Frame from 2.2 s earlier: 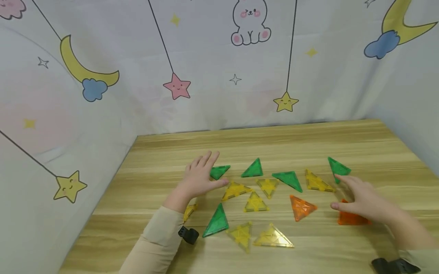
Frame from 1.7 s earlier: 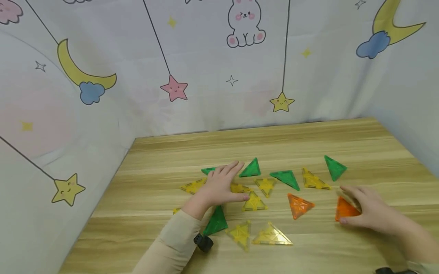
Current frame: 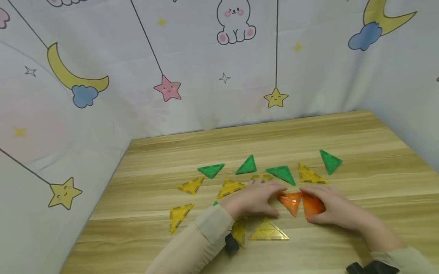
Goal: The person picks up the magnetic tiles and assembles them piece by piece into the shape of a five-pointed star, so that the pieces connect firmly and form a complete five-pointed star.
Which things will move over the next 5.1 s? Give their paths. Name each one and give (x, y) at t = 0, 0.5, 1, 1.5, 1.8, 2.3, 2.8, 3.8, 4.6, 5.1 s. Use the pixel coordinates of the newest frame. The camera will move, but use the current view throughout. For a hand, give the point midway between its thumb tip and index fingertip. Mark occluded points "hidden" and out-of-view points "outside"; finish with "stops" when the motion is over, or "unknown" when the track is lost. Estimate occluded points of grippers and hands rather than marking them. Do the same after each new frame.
orange right-angled triangle tile: (312, 205) (301, 203) (298, 202) (295, 200) stops
orange equilateral triangle tile: (291, 202) (285, 202) (283, 201) (281, 198) (280, 198) (279, 196) stops
left hand: (280, 200) (278, 201) (276, 200) (275, 197) (276, 196) (264, 190) (254, 190) (250, 198) stops
right hand: (296, 201) (287, 199) (285, 199) (283, 196) (282, 191) (282, 188) stops

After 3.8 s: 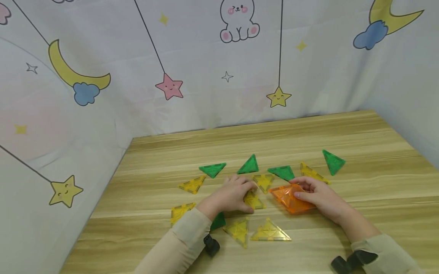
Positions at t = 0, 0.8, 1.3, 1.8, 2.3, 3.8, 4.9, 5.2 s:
orange right-angled triangle tile: (296, 202) (296, 201) (295, 201) (296, 201) (290, 197) (309, 205) (313, 204) (313, 205)
orange equilateral triangle tile: (282, 195) (281, 194) (281, 193) (282, 193) (275, 190) (293, 188) (299, 187) (299, 187)
yellow equilateral triangle tile: (253, 200) (254, 200) (254, 199) (256, 198) (259, 196) (278, 189) (284, 188) (284, 188)
left hand: (252, 198) (251, 197) (252, 196) (251, 195) (255, 192) (261, 182) (258, 185) (257, 187)
right hand: (286, 186) (285, 186) (285, 186) (285, 186) (278, 184) (287, 180) (293, 181) (293, 181)

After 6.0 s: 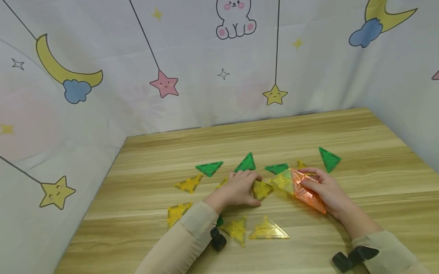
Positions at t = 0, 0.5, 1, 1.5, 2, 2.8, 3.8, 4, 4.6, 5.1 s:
orange right-angled triangle tile: (311, 199) (309, 199) (307, 197) (299, 196) (296, 197) (294, 208) (294, 210) (294, 211) (299, 204) (299, 204)
orange equilateral triangle tile: (299, 180) (298, 180) (295, 178) (286, 177) (286, 178) (285, 190) (286, 193) (283, 193) (288, 192) (288, 192)
yellow equilateral triangle tile: (285, 181) (284, 180) (280, 178) (273, 177) (272, 178) (270, 186) stops
yellow equilateral triangle tile: (261, 190) (262, 189) (264, 187) (264, 190) (262, 191) (261, 199) (262, 199) (262, 199) (260, 196) (260, 196)
left hand: (258, 190) (258, 189) (259, 183) (260, 182) (258, 181) (256, 186) (241, 184) (236, 185) (230, 183) (229, 187)
right hand: (293, 175) (292, 174) (289, 173) (281, 172) (281, 174) (281, 185) (284, 189) (276, 198) (248, 229) (250, 217)

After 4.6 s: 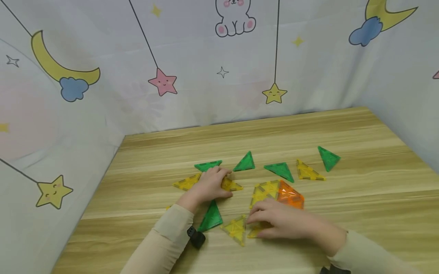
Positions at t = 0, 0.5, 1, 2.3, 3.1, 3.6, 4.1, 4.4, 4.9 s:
orange right-angled triangle tile: (297, 204) (297, 204) (296, 213) (300, 215) (320, 218) stops
orange equilateral triangle tile: (287, 192) (287, 192) (285, 196) (293, 196) (310, 198) stops
yellow equilateral triangle tile: (271, 189) (271, 189) (270, 187) (278, 191) (296, 194) stops
yellow equilateral triangle tile: (259, 196) (259, 196) (260, 198) (269, 201) (286, 203) stops
left hand: (229, 182) (228, 186) (230, 183) (223, 177) (193, 179) (185, 180) (189, 180) (191, 181) (196, 183)
right hand: (247, 229) (249, 216) (266, 198) (284, 201) (301, 204) (304, 202) (313, 204) (313, 204) (296, 200)

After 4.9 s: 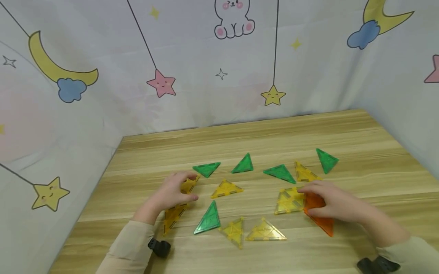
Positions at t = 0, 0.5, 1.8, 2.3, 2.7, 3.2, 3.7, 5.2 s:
orange right-angled triangle tile: (322, 221) (322, 221) (322, 221) (322, 221) (322, 221) (322, 221) (322, 221) (320, 236)
yellow equilateral triangle tile: (296, 196) (296, 196) (296, 196) (296, 196) (296, 196) (296, 196) (296, 196) (290, 205)
yellow equilateral triangle tile: (285, 205) (285, 205) hidden hidden hidden hidden hidden (275, 208)
yellow equilateral triangle tile: (234, 231) (234, 231) (234, 230) (231, 230) (231, 229) (233, 233) (235, 233) (261, 230)
yellow right-angled triangle tile: (265, 232) (265, 232) (259, 230) (253, 211) (250, 205) (249, 206) (250, 204) (260, 196)
left hand: (195, 185) (221, 207) (235, 228) (232, 227) (230, 227) (232, 230) (235, 230) (260, 227)
right hand: (295, 201) (286, 201) (258, 225) (253, 205) (253, 199) (253, 201) (254, 200) (268, 201)

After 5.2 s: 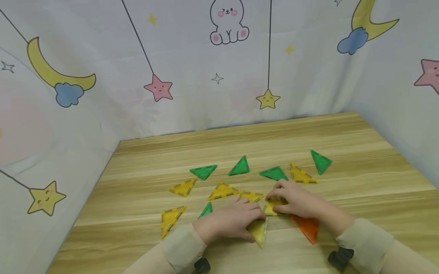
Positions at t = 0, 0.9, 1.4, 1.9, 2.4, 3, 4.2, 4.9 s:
orange right-angled triangle tile: (308, 227) (300, 230) (300, 230) (301, 237) (314, 241) (327, 236) (330, 229) (317, 222)
yellow equilateral triangle tile: (272, 209) (266, 212) (266, 211) (263, 212) (274, 214) (287, 212) (289, 213) (289, 217)
yellow equilateral triangle tile: (258, 231) (264, 232) (267, 230) (265, 231) (278, 234) (291, 231) (298, 230) (297, 230)
yellow right-angled triangle tile: (252, 196) (252, 196) (252, 196) (252, 196) (250, 197) (250, 203) stops
left hand: (256, 228) (251, 223) (254, 220) (252, 213) (247, 208) (243, 206) (219, 191) (214, 193)
right hand: (265, 202) (270, 205) (270, 205) (260, 219) (271, 222) (281, 215) (283, 210) (255, 203)

